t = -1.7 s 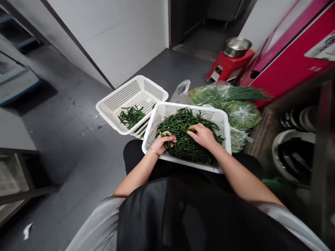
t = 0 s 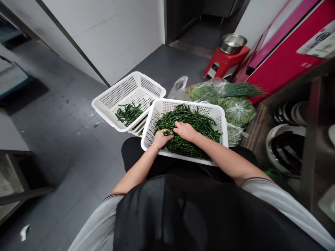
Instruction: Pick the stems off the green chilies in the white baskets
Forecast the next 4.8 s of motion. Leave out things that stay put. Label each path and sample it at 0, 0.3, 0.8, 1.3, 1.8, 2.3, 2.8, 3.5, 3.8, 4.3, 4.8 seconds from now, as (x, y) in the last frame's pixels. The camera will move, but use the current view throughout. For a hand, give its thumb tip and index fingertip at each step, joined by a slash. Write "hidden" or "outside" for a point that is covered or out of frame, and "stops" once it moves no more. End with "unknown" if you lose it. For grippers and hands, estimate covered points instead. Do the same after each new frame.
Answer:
bunch of green chilies: (166, 132) (176, 136) (164, 134) (171, 133) (170, 133) (161, 134) (173, 138) (172, 131) (161, 132) (176, 131) (169, 134)
left hand: (174, 136)/(172, 134) (177, 138)/(178, 138) (170, 136)/(167, 136) (182, 136)/(177, 137) (180, 137)/(179, 135) (171, 138)/(170, 137) (176, 141)/(179, 138) (182, 136)/(178, 133) (173, 135)/(168, 133) (187, 136)/(182, 135) (179, 138)/(175, 135)
right hand: (176, 131)/(176, 131) (182, 135)/(183, 134) (178, 136)/(177, 137) (186, 136)/(187, 134) (181, 132)/(183, 134) (182, 141)/(182, 142) (183, 138)/(181, 140) (181, 128)/(181, 129) (180, 135)/(182, 134) (184, 126)/(184, 126) (182, 137)/(186, 139)

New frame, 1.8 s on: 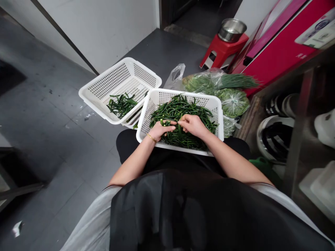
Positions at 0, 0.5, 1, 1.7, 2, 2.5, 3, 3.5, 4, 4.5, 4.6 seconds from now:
bunch of green chilies: (166, 124) (157, 126) (170, 129) (168, 122) (157, 123) (172, 122) (165, 126) (170, 125) (155, 118) (159, 123) (161, 122)
left hand: (177, 128)/(175, 126) (168, 130)/(166, 129) (173, 133)/(176, 130) (179, 128)/(175, 124) (169, 127)/(164, 125) (184, 127)/(179, 126) (175, 130)/(171, 127) (179, 131)/(175, 125) (167, 123)/(162, 121) (170, 126)/(164, 123) (172, 127)/(167, 122)
right hand: (178, 123)/(179, 125) (179, 133)/(178, 134) (179, 129)/(177, 132) (177, 119)/(178, 120) (177, 127)/(178, 125) (180, 117)/(180, 117) (179, 129)/(182, 131) (176, 120)/(179, 128) (175, 128)/(176, 127) (179, 128)/(180, 130) (178, 124)/(180, 126)

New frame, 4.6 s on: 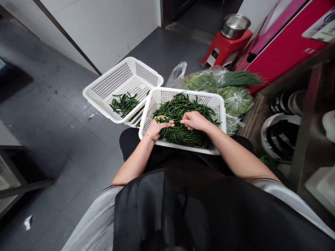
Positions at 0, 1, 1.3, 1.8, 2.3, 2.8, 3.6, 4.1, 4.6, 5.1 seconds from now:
bunch of green chilies: (162, 121) (135, 107) (127, 102) hidden hidden hidden hidden hidden hidden hidden
bunch of green chilies: hidden hidden (170, 121) (166, 125) (169, 131) (170, 133) (166, 124) (175, 130) (175, 134) (166, 129)
left hand: (173, 125)/(168, 121) (152, 104)/(152, 107) (177, 120)/(173, 125) (170, 128)/(168, 128) (173, 128)/(173, 132) (179, 139)/(178, 139) (175, 123)/(173, 123) (183, 125)/(177, 130) (183, 139)/(176, 140) (169, 128)/(168, 131)
right hand: (179, 122)/(181, 124) (183, 121)/(187, 126) (174, 125)/(180, 130) (176, 118)/(179, 120) (175, 132)/(179, 134) (171, 129)/(180, 136) (176, 125)/(178, 125) (181, 130)/(182, 134) (185, 127)/(190, 138) (178, 126)/(185, 127)

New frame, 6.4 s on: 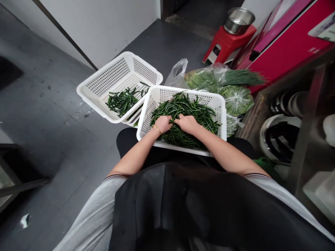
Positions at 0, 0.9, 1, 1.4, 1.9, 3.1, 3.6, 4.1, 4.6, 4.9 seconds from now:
bunch of green chilies: (171, 121) (162, 122) (161, 122) (164, 126) (159, 132) (162, 124) (146, 128) (162, 123) (154, 125) (163, 126)
left hand: (173, 125)/(171, 123) (169, 119)/(163, 120) (170, 120)/(164, 120) (173, 123)/(169, 122) (164, 122)/(164, 125) (171, 125)/(169, 124) (156, 129)/(152, 127) (169, 128)/(165, 126) (158, 127)/(156, 126) (171, 127)/(165, 126)
right hand: (179, 122)/(176, 122) (170, 132)/(172, 139) (171, 133)/(173, 139) (172, 135)/(175, 142) (173, 140)/(177, 138) (167, 121)/(168, 121) (166, 131)/(161, 127) (171, 123)/(173, 123) (164, 137)/(165, 136) (173, 132)/(175, 130)

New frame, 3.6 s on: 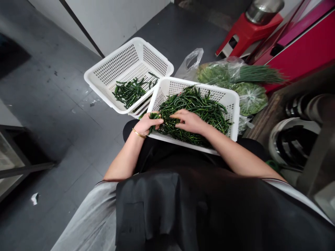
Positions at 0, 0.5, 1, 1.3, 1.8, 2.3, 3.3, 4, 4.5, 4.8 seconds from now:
bunch of green chilies: (154, 119) (170, 115) (161, 117) (171, 119) (178, 116) (181, 122) (182, 116) (176, 127) (178, 131) (179, 131)
left hand: (165, 122)/(161, 119) (178, 122)/(174, 119) (166, 120)/(164, 119) (180, 120)/(174, 119) (187, 125)/(184, 119) (191, 131)/(184, 126) (193, 120)/(189, 115) (182, 120)/(183, 118) (188, 127)/(185, 126) (189, 136)/(185, 130)
right hand: (174, 125)/(169, 120) (180, 117)/(182, 117) (170, 130)/(171, 130) (181, 126)/(183, 124) (183, 107)/(187, 118) (187, 122)/(192, 129) (192, 113)/(190, 111) (190, 139)/(194, 138) (193, 131)/(197, 135) (188, 129)/(191, 139)

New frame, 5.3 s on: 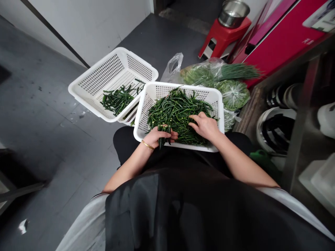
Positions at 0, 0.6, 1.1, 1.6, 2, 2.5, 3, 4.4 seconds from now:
bunch of green chilies: (163, 133) (163, 129) (167, 126) (168, 131) (169, 133) (169, 123) (173, 129) (113, 95)
left hand: (173, 137)/(173, 133) (171, 129)/(170, 125) (177, 122)/(173, 122) (176, 126)/(170, 126) (176, 129)/(174, 127) (178, 126)/(171, 119) (182, 131)/(176, 126) (144, 90)/(141, 88)
right hand: (190, 122)/(190, 116) (193, 117)/(197, 120) (183, 124)/(184, 123) (177, 137)/(181, 140) (177, 151)/(180, 154) (192, 112)/(194, 117) (190, 123)/(190, 122) (188, 110)/(189, 110)

